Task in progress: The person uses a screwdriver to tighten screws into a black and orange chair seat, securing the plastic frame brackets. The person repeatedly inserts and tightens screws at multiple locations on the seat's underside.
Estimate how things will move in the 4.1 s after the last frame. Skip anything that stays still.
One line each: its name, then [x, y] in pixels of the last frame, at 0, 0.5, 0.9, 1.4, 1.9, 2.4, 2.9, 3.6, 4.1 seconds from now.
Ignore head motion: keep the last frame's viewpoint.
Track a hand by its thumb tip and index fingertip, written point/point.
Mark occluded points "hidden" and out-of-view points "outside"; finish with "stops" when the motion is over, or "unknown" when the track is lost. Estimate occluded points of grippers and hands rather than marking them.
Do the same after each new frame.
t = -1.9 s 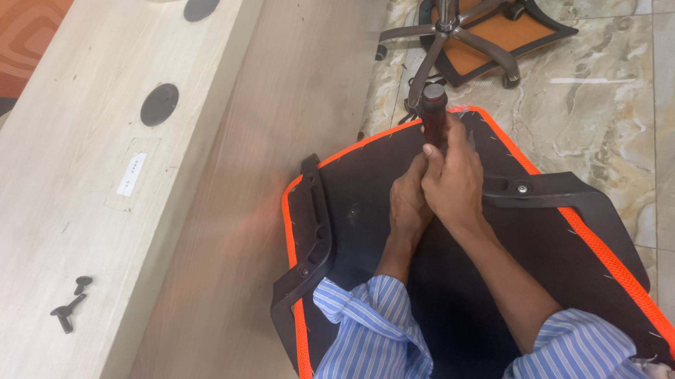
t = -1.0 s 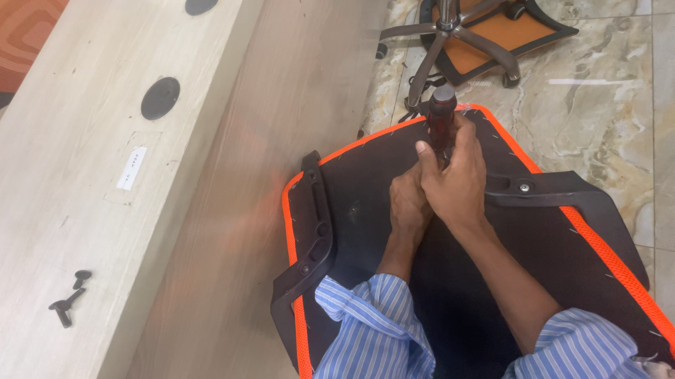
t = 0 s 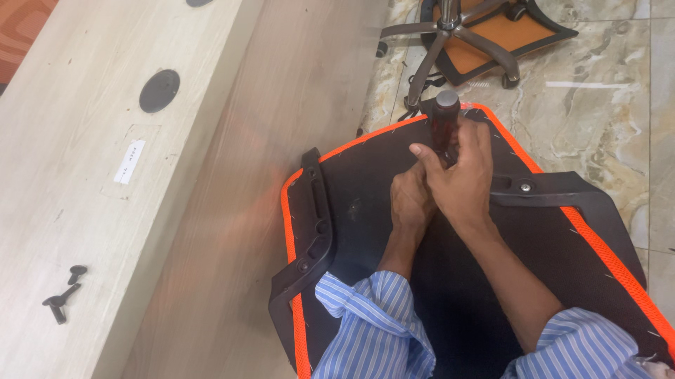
right hand: [415, 148]/[448, 118] [417, 147]/[449, 116] [408, 152]/[437, 137] [434, 147]/[443, 114] [428, 143]/[465, 110] [418, 148]/[442, 124] [431, 144]/[457, 110] [439, 146]/[455, 111] [416, 147]/[450, 119]

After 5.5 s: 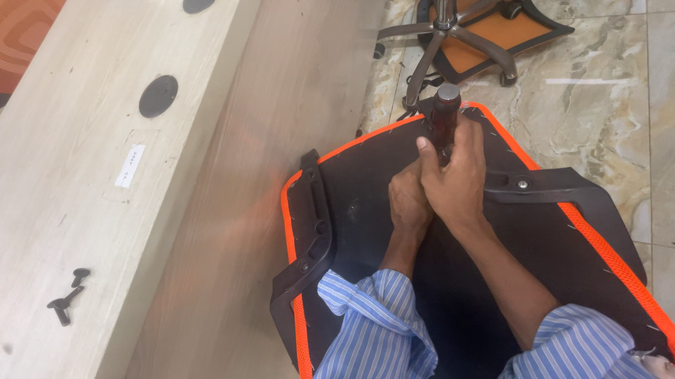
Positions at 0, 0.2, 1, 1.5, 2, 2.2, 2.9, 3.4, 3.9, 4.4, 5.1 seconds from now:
screwdriver with dark red handle and silver cap: [444, 123] [445, 133] [439, 131] [430, 126] [439, 141] [444, 132] [444, 134] [434, 126] [438, 124] [431, 141] [444, 146]
right hand: [423, 143]/[447, 113] [414, 145]/[439, 121] [422, 145]/[443, 118] [417, 146]/[442, 120] [411, 151]/[447, 118] [426, 142]/[447, 118] [420, 143]/[442, 130] [416, 145]/[441, 119] [428, 146]/[439, 119] [409, 153]/[433, 133] [412, 156]/[431, 138]

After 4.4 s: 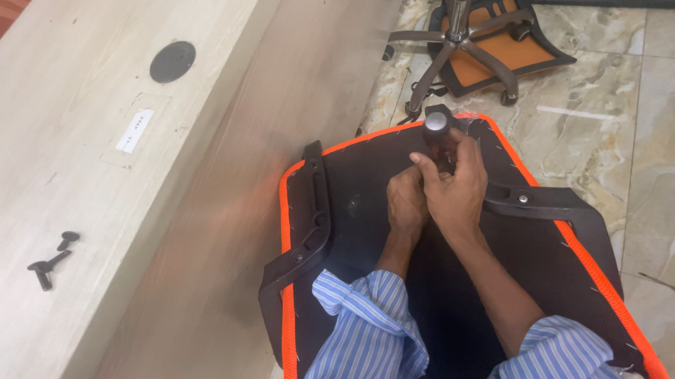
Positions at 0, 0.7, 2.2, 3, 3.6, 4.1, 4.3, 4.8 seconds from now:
screwdriver with dark red handle and silver cap: [440, 145] [452, 150] [475, 163] [460, 159] [470, 156] [459, 147] [459, 142] [461, 148]
left hand: [447, 174]/[435, 173] [438, 174]/[441, 174] [431, 182]/[437, 172] [439, 181]/[430, 181] [438, 176]/[443, 171] [442, 173]/[439, 167] [448, 173]/[447, 165] [439, 173]/[436, 176]
right hand: [417, 154]/[442, 138] [420, 157]/[440, 142] [445, 167]/[468, 151] [434, 160]/[466, 138] [439, 159]/[476, 129] [441, 155]/[452, 142] [443, 155]/[451, 137] [428, 159]/[458, 151]

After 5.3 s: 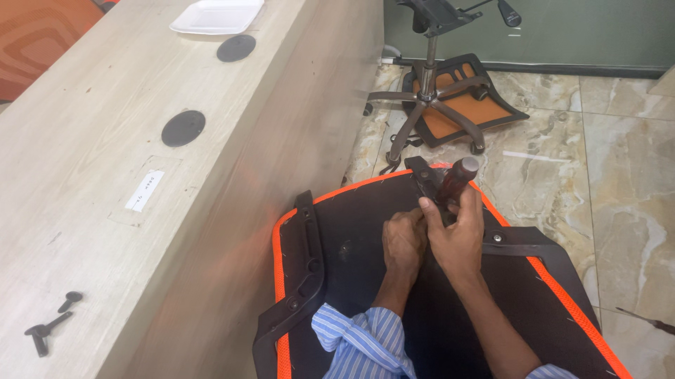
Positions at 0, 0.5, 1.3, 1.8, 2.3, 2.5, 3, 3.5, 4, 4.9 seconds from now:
screwdriver with dark red handle and silver cap: [452, 186] [446, 188] [446, 191] [438, 195] [438, 187] [441, 185] [438, 193] [436, 194] [437, 190] [440, 186]
right hand: [424, 200]/[447, 185] [434, 202]/[447, 182] [429, 202]/[451, 180] [417, 203]/[431, 183] [428, 201]/[438, 181] [427, 202]/[440, 178] [421, 202]/[432, 188] [414, 201]/[428, 192] [419, 200]/[440, 187] [429, 202]/[446, 176]

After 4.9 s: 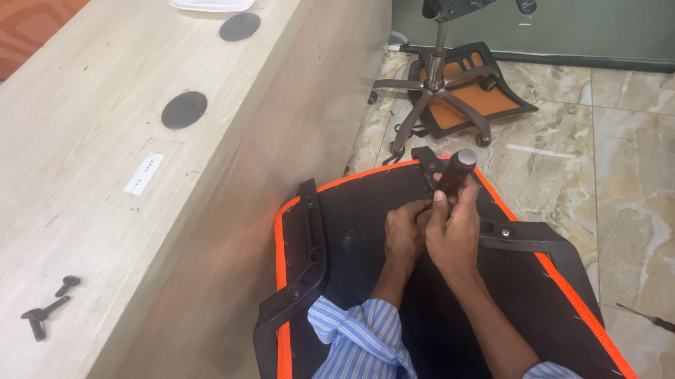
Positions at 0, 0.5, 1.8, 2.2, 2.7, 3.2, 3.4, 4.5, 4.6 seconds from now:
screwdriver with dark red handle and silver cap: [451, 179] [461, 190] [467, 186] [460, 188] [460, 180] [461, 195] [455, 187] [464, 183] [465, 188]
right hand: [439, 196]/[458, 169] [432, 189]/[454, 181] [438, 193]/[463, 180] [433, 197]/[461, 175] [442, 193]/[471, 167] [427, 197]/[460, 175] [432, 196]/[472, 166] [435, 192]/[462, 175] [430, 194]/[466, 169]

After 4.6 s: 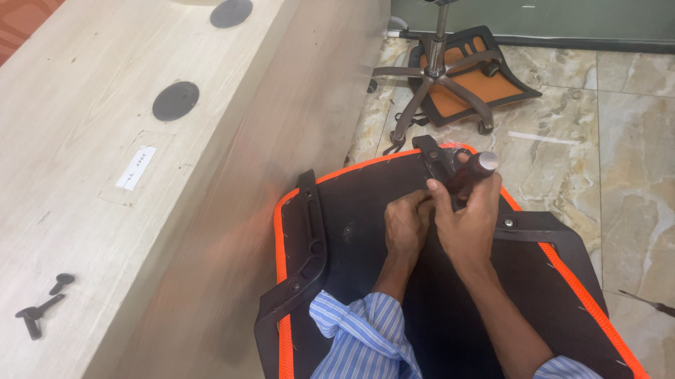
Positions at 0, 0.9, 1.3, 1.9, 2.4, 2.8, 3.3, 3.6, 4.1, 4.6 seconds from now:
screwdriver with dark red handle and silver cap: [467, 178] [461, 182] [454, 175] [452, 184] [456, 186] [454, 181] [447, 183] [461, 173] [448, 179] [438, 188]
right hand: [431, 184]/[467, 158] [428, 185]/[451, 161] [436, 184]/[454, 159] [428, 188]/[463, 161] [429, 190]/[454, 158] [435, 187]/[453, 161] [428, 189]/[459, 157] [442, 184]/[458, 161] [433, 188]/[459, 157] [420, 191]/[436, 174]

